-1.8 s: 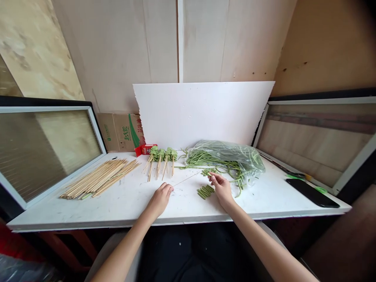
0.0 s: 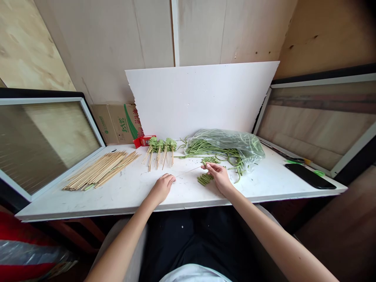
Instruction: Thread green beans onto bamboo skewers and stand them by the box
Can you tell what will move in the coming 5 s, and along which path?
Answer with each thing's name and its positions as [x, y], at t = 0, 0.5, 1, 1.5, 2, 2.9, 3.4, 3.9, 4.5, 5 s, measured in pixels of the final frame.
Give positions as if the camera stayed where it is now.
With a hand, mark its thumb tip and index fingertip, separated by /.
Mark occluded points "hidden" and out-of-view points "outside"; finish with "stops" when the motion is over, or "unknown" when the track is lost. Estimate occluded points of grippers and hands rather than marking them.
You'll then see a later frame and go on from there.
left hand: [173, 178]/[176, 183] [172, 179]/[176, 184] [174, 178]/[176, 180] [170, 178]/[173, 180] [166, 180]/[172, 181] [168, 180]/[172, 182] [165, 177]/[171, 179] [161, 182]/[171, 182] [170, 178]/[174, 178] [164, 182]/[172, 182]

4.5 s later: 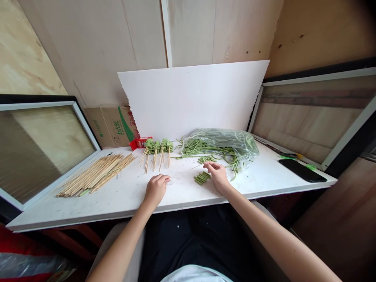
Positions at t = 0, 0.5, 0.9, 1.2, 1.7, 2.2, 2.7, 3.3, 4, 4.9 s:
short green bean piece: [205, 164] [200, 165] [195, 169] [193, 172] [194, 170] [193, 169] [191, 169] [189, 167] [190, 171] [191, 171]
short green bean piece: hidden hidden hidden hidden hidden hidden [206, 174] [212, 163] stops
right hand: [205, 162]/[204, 166] [201, 166]/[201, 168] [196, 171]/[196, 173] [194, 174]/[195, 177] [195, 172]/[196, 174] [195, 171]/[194, 173] [206, 173]/[206, 175] [212, 163]/[210, 163] [211, 165]/[209, 162] [210, 166]/[209, 164]

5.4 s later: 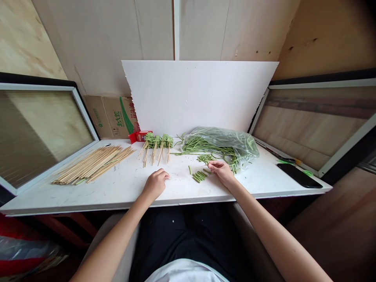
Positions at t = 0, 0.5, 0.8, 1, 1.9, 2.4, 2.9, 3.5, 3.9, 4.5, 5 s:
short green bean piece: [209, 164] [209, 162] [209, 162] [208, 163] [205, 163] [205, 162] [206, 162] [204, 162] [204, 162] [191, 167] [192, 167]
right hand: [208, 165]/[208, 164] [210, 162]/[209, 164] [209, 163]/[208, 165] [208, 164]/[207, 165] [206, 162]/[204, 162] [206, 162]/[204, 162] [207, 161]/[205, 161] [206, 162]/[203, 162] [206, 161]/[204, 162] [193, 170]/[192, 171] [193, 168]/[193, 169]

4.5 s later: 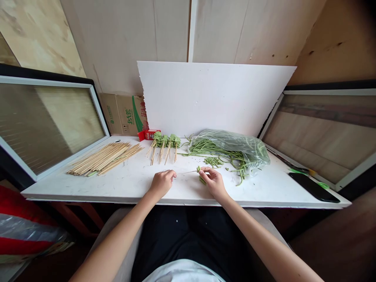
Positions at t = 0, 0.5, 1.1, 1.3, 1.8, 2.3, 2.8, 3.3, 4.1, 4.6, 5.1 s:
short green bean piece: hidden hidden [212, 174] [214, 171] [216, 166] [218, 165] [217, 165] stops
left hand: [167, 178]/[175, 178] [168, 178]/[175, 178] [170, 175]/[175, 175] [170, 175]/[175, 175] [171, 175]/[175, 175] [171, 175]/[176, 176] [171, 175]/[175, 176] [169, 177]/[175, 177] [166, 179]/[174, 178] [165, 178]/[173, 177] [176, 175]/[176, 177]
right hand: [201, 171]/[200, 173] [201, 170]/[201, 171] [212, 174]/[211, 176] [214, 174]/[212, 172] [217, 165]/[214, 168] [220, 164]/[218, 169] [219, 165]/[217, 167] [218, 165]/[216, 167] [215, 166]/[213, 168] [214, 166]/[212, 168] [216, 163]/[214, 166]

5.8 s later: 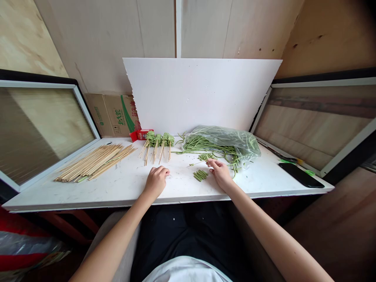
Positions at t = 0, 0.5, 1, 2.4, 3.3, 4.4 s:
short green bean piece: [207, 162] [206, 162] [206, 162] [195, 167] [193, 161] [195, 165]
short green bean piece: hidden hidden hidden hidden [206, 172] [212, 162]
right hand: [209, 159]/[206, 162] [208, 160]/[205, 162] [208, 160]/[206, 163] [195, 168]/[196, 170] [206, 173]/[208, 175] [213, 162]/[213, 164]

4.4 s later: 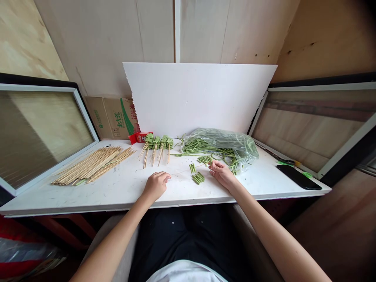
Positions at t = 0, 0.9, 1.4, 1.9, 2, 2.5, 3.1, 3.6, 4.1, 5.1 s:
short green bean piece: [211, 164] [210, 165] [210, 165] [209, 164] [209, 164] [209, 165] [208, 165] [206, 165] [208, 164] [199, 166]
right hand: [212, 164]/[212, 166] [212, 164]/[212, 167] [211, 164]/[213, 167] [211, 164]/[211, 167] [211, 164]/[211, 167] [210, 164]/[209, 166] [210, 163]/[208, 165] [208, 165]/[206, 167] [209, 162]/[207, 164] [200, 168]/[200, 170]

